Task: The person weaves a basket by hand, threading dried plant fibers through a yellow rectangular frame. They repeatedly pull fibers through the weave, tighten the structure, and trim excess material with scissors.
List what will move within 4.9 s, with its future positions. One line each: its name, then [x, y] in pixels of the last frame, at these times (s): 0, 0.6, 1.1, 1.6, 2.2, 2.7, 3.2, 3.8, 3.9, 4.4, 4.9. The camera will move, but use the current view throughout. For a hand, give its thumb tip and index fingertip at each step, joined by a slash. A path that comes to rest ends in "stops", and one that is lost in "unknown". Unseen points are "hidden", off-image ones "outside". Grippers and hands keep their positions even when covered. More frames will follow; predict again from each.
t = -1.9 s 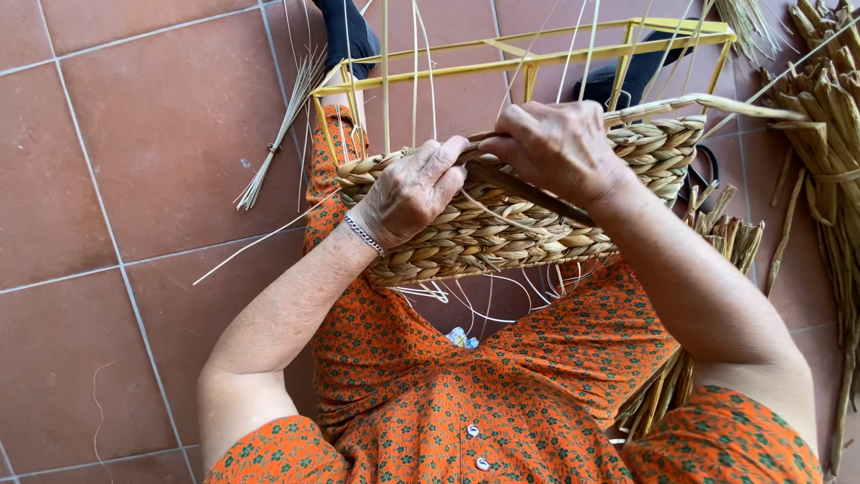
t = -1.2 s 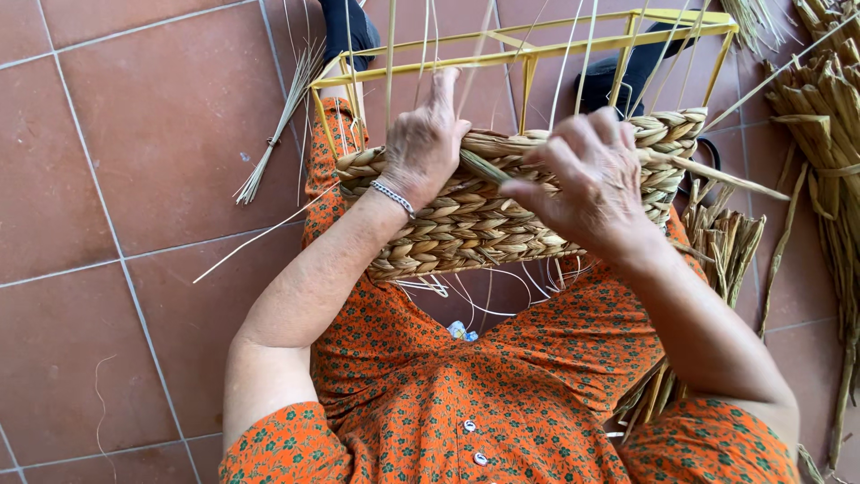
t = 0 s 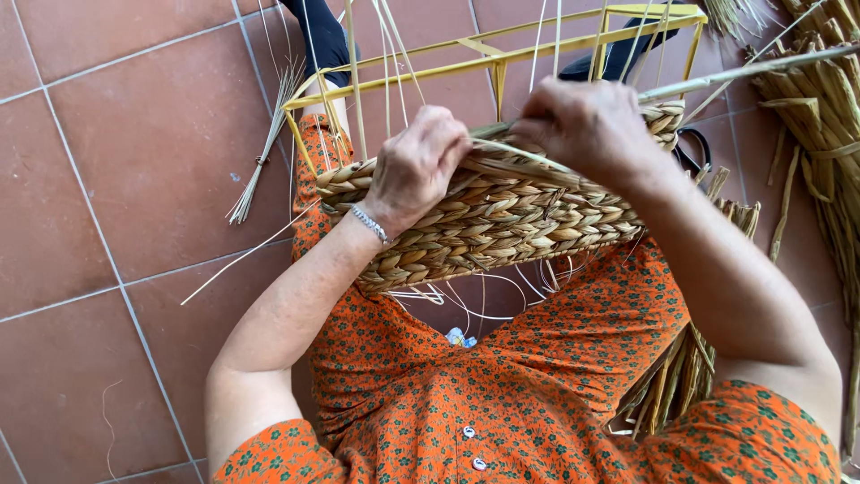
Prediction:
woven basket on yellow frame: [497, 177] [494, 175] [502, 174] [485, 168] [483, 166] [485, 162] [491, 165] [488, 168] [481, 163] [466, 163] [487, 166]
left hand: [468, 139]/[459, 134] [470, 116]/[453, 109] [472, 130]/[496, 86] [470, 104]/[465, 101] [453, 151]/[466, 112] [305, 138]/[274, 128] [311, 137]/[317, 144] [313, 133]/[319, 142] [305, 131]/[312, 140] [285, 120]/[300, 131] [304, 91]/[316, 103]
right hand: [515, 127]/[535, 114] [506, 153]/[522, 142] [560, 127]/[574, 116] [489, 96]/[491, 90] [539, 87]/[521, 79] [513, 90]/[510, 106] [567, 113]/[561, 139] [680, 160]/[635, 168] [646, 160]/[642, 140] [631, 108]/[643, 105] [671, 144]/[675, 144]

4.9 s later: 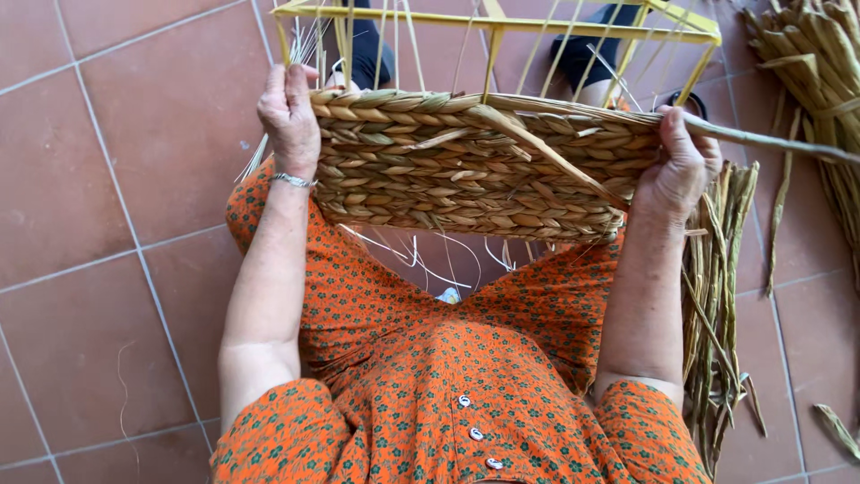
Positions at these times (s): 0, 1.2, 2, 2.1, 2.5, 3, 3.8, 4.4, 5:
woven basket on yellow frame: [484, 134] [474, 131] [484, 125] [487, 126] [496, 131] [484, 128] [478, 131] [482, 123] [513, 134]
left hand: [295, 59]/[309, 73] [530, 94]/[523, 88] [526, 79]/[536, 14] [530, 87]/[537, 17] [523, 120]/[560, 95] [543, 109]/[547, 97] [560, 95]/[575, 83] [575, 97]/[582, 86] [562, 100]/[568, 91]
right hand: [676, 108]/[679, 108] [589, 98]/[593, 93] [548, 158]/[568, 134] [561, 152]/[579, 138] [623, 98]/[631, 79] [585, 119]/[611, 102] [615, 139]/[624, 128] [629, 107]/[645, 108] [761, 149]/[752, 148]

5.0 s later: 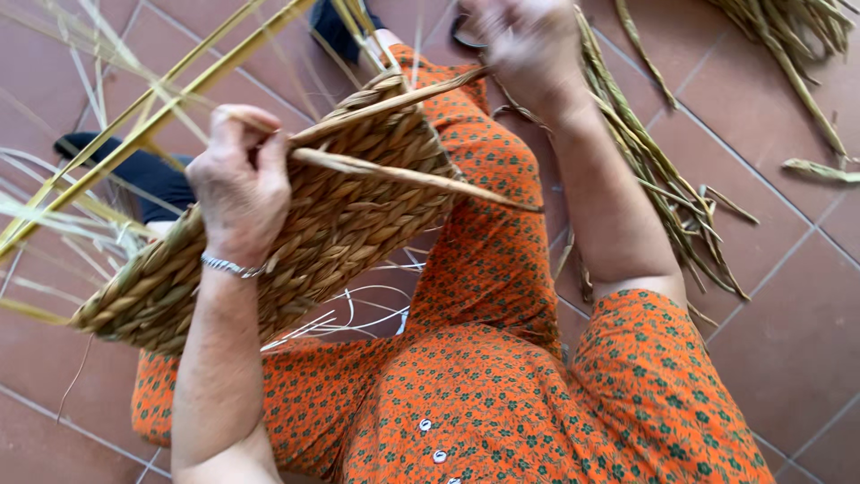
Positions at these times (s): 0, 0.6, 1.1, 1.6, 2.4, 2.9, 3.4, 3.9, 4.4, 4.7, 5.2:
woven basket on yellow frame: [262, 195] [245, 200] [222, 218] [225, 212] [208, 214] [220, 215] [219, 212] [222, 213] [224, 210] [217, 216] [214, 215]
dried water hyacinth stalk: hidden [568, 60] [387, 83] [403, 59] [367, 120] [370, 105] hidden hidden hidden hidden hidden
left hand: [276, 131]/[266, 124] [272, 141]/[261, 136] [285, 174]/[279, 171] [282, 114]/[243, 95] [348, 135]/[307, 126] [313, 123]/[303, 108] [292, 147]/[304, 143] [300, 143]/[296, 134] [308, 93]/[276, 63] [311, 74]/[304, 83] [282, 81]/[292, 82]
right hand: [482, 15]/[479, 16] [575, 24]/[570, 14] [298, 141]/[311, 129] [321, 155]/[327, 136] [328, 51]/[323, 33] [366, 54]/[382, 42] [348, 86]/[350, 63] [324, 98]/[360, 74] [381, 143]/[371, 99] [377, 156]/[368, 120] [379, 77]/[318, 50]

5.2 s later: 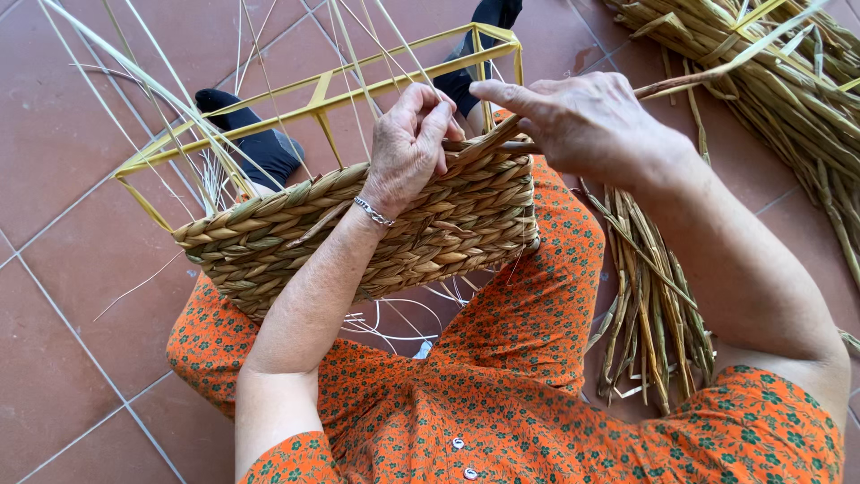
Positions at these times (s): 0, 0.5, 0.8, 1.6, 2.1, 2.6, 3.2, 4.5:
woven basket on yellow frame: [349, 191] [351, 190] [350, 188] [349, 191] [348, 191] [352, 192] [347, 193] [401, 172]
left hand: [449, 108]/[453, 111] [465, 166]/[477, 121] [500, 141]/[471, 133] [464, 115]/[450, 112] [472, 106]/[470, 97] [493, 160]/[500, 128] [483, 145]/[481, 144] [496, 116]/[494, 98]
right hand: [528, 130]/[490, 95] [492, 119]/[490, 98] [535, 115]/[552, 110] [507, 140]/[525, 130] [523, 178]/[537, 136] [520, 115]/[536, 102] [506, 119]/[540, 111] [611, 187]/[614, 184]

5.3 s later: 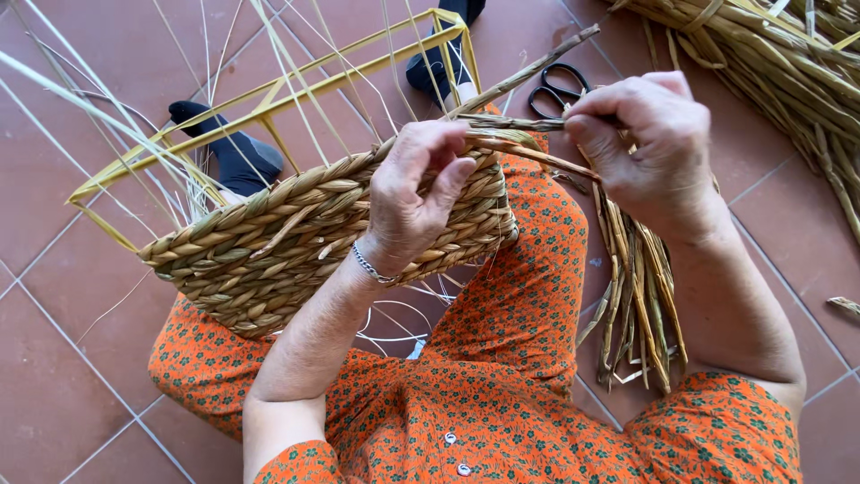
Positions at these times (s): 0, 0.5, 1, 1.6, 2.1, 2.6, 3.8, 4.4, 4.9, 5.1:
woven basket on yellow frame: [316, 199] [317, 202] [319, 202] [321, 202] [321, 201] [319, 199] [348, 191] [376, 185] [360, 199] [329, 217]
tied bundle of thin pale reeds: [195, 191] [195, 191] [195, 191] [195, 191] [195, 191] [195, 191] [195, 191] [195, 191] [235, 241] [212, 227]
dried water hyacinth stalk: [544, 124] [546, 78] [493, 119] [487, 119] [519, 110] [497, 113] hidden hidden hidden hidden
left hand: [463, 163]/[452, 130] [435, 128]/[427, 96] [439, 154]/[439, 151] [448, 110]/[436, 101] [456, 120]/[471, 92] [465, 91]/[445, 73] [156, 277]/[158, 266] [129, 338]/[125, 331] [218, 287]/[201, 285] [209, 295]/[205, 295]
right hand: [568, 124]/[576, 116] [553, 89]/[559, 79] [467, 128]/[505, 112] [477, 107]/[501, 86] [544, 117]/[542, 96] [470, 64]/[466, 51] [569, 26]/[552, 49] [644, 72]/[621, 82] [639, 67]/[609, 90] [633, 55]/[626, 51]

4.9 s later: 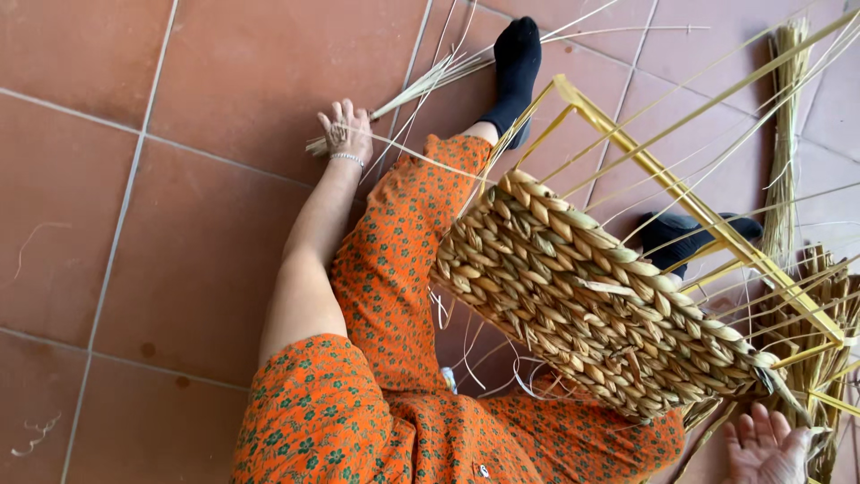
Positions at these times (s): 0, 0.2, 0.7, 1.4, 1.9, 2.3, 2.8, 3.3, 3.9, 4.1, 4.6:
tied bundle of thin pale reeds: [396, 101] [401, 73] [369, 35] [499, 217] [501, 195] [520, 232] [520, 251] [497, 217] [283, 75] [335, 115] [432, 169]
single thin pale reed: hidden hidden hidden [589, 260] [772, 377] [625, 339] [637, 321] [658, 348] [686, 353] [682, 360] [654, 352]
single thin pale reed: hidden hidden hidden hidden hidden hidden [650, 258] [666, 269] [692, 279] [689, 282] [689, 323]
left hand: [368, 122]/[361, 105] [357, 119]/[352, 114] [317, 134]/[325, 139] [400, 242]/[392, 234] [399, 238]/[393, 235] [418, 254]/[412, 246] [418, 264]/[414, 256] [388, 241]/[385, 236] [267, 174]/[274, 179] [293, 186]/[270, 164] [550, 308]/[567, 295]
right hand: [828, 423]/[780, 400] [856, 426]/[842, 412] [712, 252]/[720, 244] [627, 257]/[625, 248] outside [683, 285]/[674, 274] [708, 269]/[695, 252] [821, 301]/[796, 303] outside/[839, 344] [851, 350]/[828, 343] [781, 339]/[764, 332]

